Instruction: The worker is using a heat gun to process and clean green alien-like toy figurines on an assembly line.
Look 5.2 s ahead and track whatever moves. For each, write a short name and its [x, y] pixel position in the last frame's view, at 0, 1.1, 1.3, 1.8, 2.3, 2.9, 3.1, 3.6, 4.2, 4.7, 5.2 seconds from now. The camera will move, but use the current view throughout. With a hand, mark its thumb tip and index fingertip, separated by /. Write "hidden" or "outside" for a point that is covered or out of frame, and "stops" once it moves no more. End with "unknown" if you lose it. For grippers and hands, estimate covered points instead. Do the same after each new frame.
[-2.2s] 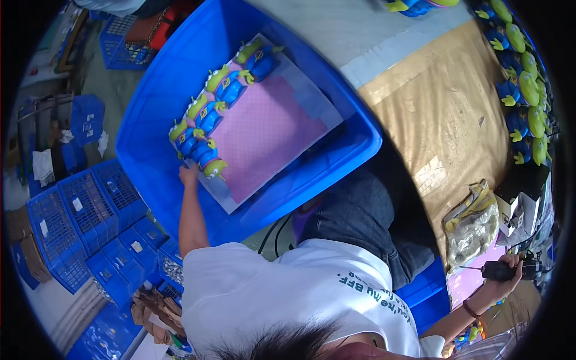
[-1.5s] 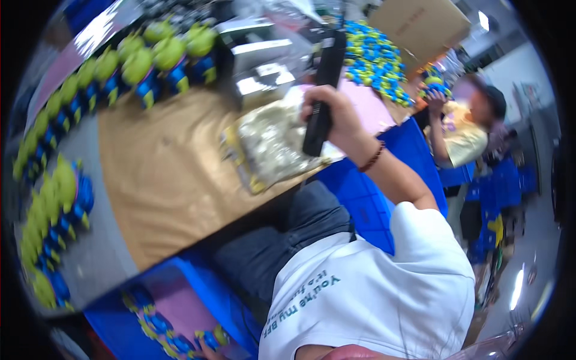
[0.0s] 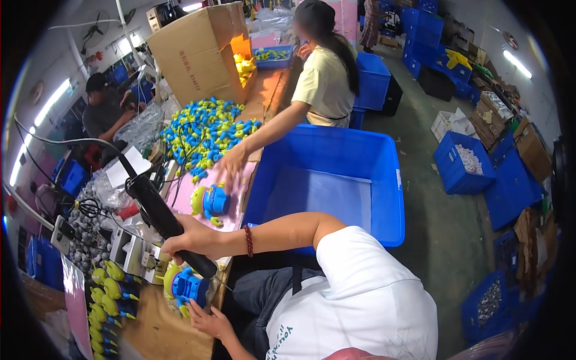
black electric screwdriver: [167, 222] [112, 236] [115, 241] [122, 244] [140, 240] [165, 260] [164, 263] [159, 257] [114, 238] [113, 254] [137, 268]
left hand: [211, 309]/[190, 301] [203, 289]/[191, 275] [208, 289]/[191, 274] [199, 289]/[191, 274] [200, 289]/[192, 275] [206, 292]/[198, 281] [207, 294]/[194, 280] [206, 290]/[193, 278] [199, 300]/[177, 308] [194, 305]/[182, 304] [193, 303]/[180, 303]
right hand: [163, 250]/[159, 236] [113, 258]/[112, 250] [114, 259]/[113, 252] [123, 262]/[116, 252] [153, 275]/[140, 266] [169, 287]/[146, 275] [171, 285]/[152, 280] [167, 284]/[157, 278] [111, 250]/[109, 246] [119, 274]/[112, 265] [153, 293]/[139, 289]

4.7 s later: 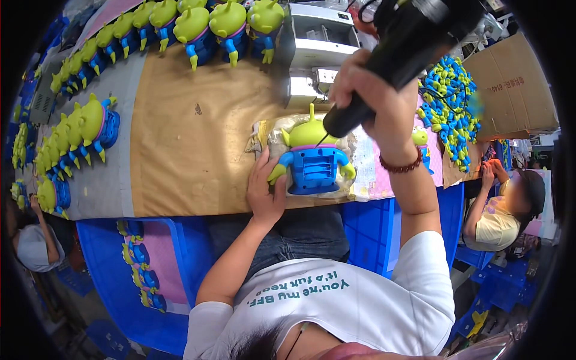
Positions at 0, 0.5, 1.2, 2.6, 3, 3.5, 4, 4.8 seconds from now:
black electric screwdriver: [396, 61] [382, 130] [362, 135] [433, 108] [424, 170] [420, 196] [417, 170] [410, 75]
left hand: [282, 176]/[274, 159] [286, 176]/[278, 158] [289, 179]/[277, 159] [302, 191]/[277, 161] stops
right hand: [346, 75]/[344, 41] [315, 154]/[312, 120] [310, 170]/[320, 118] [380, 135]/[382, 108] [356, 186]/[369, 159] [353, 207]/[365, 180] [348, 196]/[355, 166] [363, 89]/[359, 49]

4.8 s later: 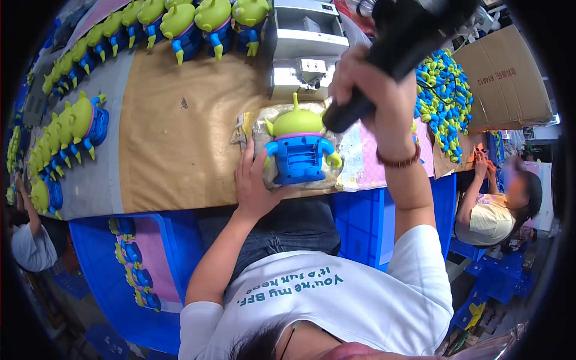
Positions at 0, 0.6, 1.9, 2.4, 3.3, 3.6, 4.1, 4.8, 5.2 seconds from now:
black electric screwdriver: [392, 56] [373, 174] [399, 105] [391, 101] [396, 116] [383, 110] [409, 112] [385, 18] [346, 26]
green and blue alien toy: [298, 146] [296, 146] [49, 210] [53, 188] stops
green and blue alien toy: [121, 227] [121, 227] [121, 227] [121, 227] [130, 230] [108, 255] [192, 187] [296, 148] [298, 145]
left hand: [288, 184]/[265, 150] [293, 182]/[267, 149] [66, 224]/[70, 217] [64, 203]/[63, 203] [127, 230]/[133, 228] [114, 267]/[117, 243] [179, 224]/[214, 176] [286, 210]/[295, 201] [308, 186]/[325, 163]
right hand: [343, 70]/[339, 33] [301, 196]/[305, 158] [409, 87]/[402, 77] [395, 78]/[387, 71] [397, 99]/[396, 98] [384, 94]/[381, 85] [400, 106]/[403, 84] [340, 21]/[354, 0] [310, 32]/[317, 23]

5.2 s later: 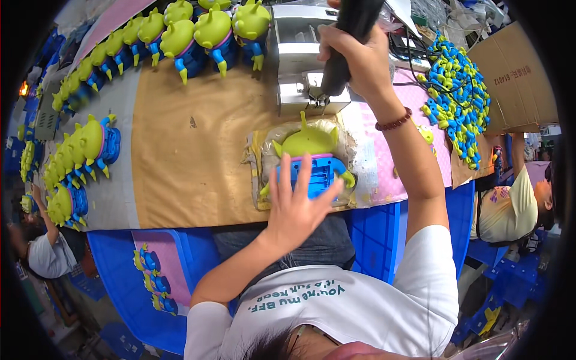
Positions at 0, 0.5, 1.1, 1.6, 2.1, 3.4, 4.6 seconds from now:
black electric screwdriver: [351, 38] [430, 110] [407, 159] [410, 168] [376, 33] [374, 136] [339, 179]
left hand: [320, 205]/[336, 185] [316, 199]/[337, 173] [318, 187]/[334, 170] [322, 192]/[334, 172] [305, 203]/[308, 169] [304, 177]/[296, 171] [303, 203]/[275, 168]
right hand: [311, 48]/[319, 36] [370, 129]/[379, 57] [347, 181]/[364, 130] [345, 185]/[359, 147] [330, 45]/[338, 15] [321, 149]/[339, 38] [296, 197]/[294, 152]

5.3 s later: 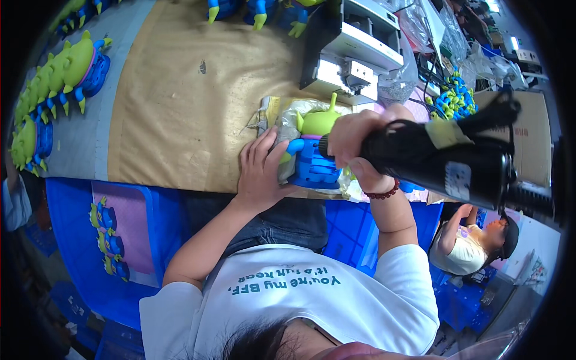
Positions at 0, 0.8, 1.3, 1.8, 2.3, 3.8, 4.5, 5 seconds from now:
black electric screwdriver: [423, 160] [425, 64] [394, 49] [466, 167] [467, 199] [438, 231] [395, 53] [462, 165]
green and blue alien toy: [319, 149] [324, 149] [325, 149] [324, 150] [332, 155] [324, 151] stops
left hand: [297, 182]/[287, 141] [293, 179]/[282, 141] [292, 177]/[281, 139] [296, 179]/[281, 139] [337, 195]/[338, 188] [298, 180]/[285, 141] [292, 179]/[286, 141] [301, 182]/[287, 140]
right hand: [343, 165]/[357, 141] [394, 51]/[397, 46] [374, 26]/[378, 26] [411, 169]/[420, 155] [423, 201]/[455, 144] [375, 226]/[418, 199] [378, 31]/[381, 26] [398, 164]/[415, 104]

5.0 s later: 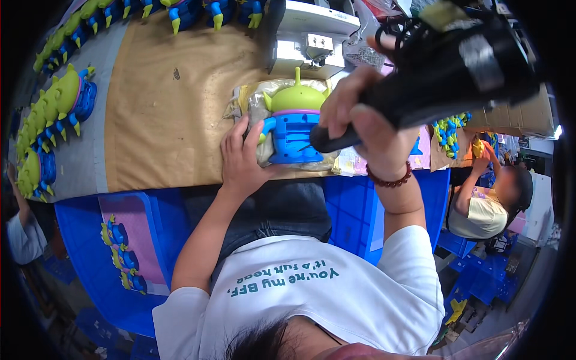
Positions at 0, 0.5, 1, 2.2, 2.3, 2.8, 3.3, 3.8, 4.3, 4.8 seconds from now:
black electric screwdriver: [423, 90] [389, 169] [380, 151] [412, 116] [409, 114] [399, 102] [389, 115] [401, 97] [367, 4] [366, 7]
green and blue alien toy: [296, 124] [294, 125] [293, 124] [45, 163] stops
green and blue alien toy: [114, 232] [114, 232] [114, 232] hidden hidden [109, 235] [117, 235] [99, 251] [252, 147] [293, 126]
left hand: [286, 162]/[261, 122] [286, 162]/[262, 123] [283, 158]/[260, 124] [58, 171]/[56, 176] [59, 168]/[56, 173] [115, 230]/[110, 242] [125, 225]/[120, 242] [106, 266]/[105, 242] [219, 166]/[267, 143] [271, 190]/[284, 182]
right hand: [345, 104]/[349, 42] [304, 180]/[318, 135] [298, 164]/[306, 130] [413, 110]/[407, 99] [410, 106]/[404, 92] [399, 90]/[395, 85] [385, 107]/[383, 101] [368, 92]/[383, 70] outside outside

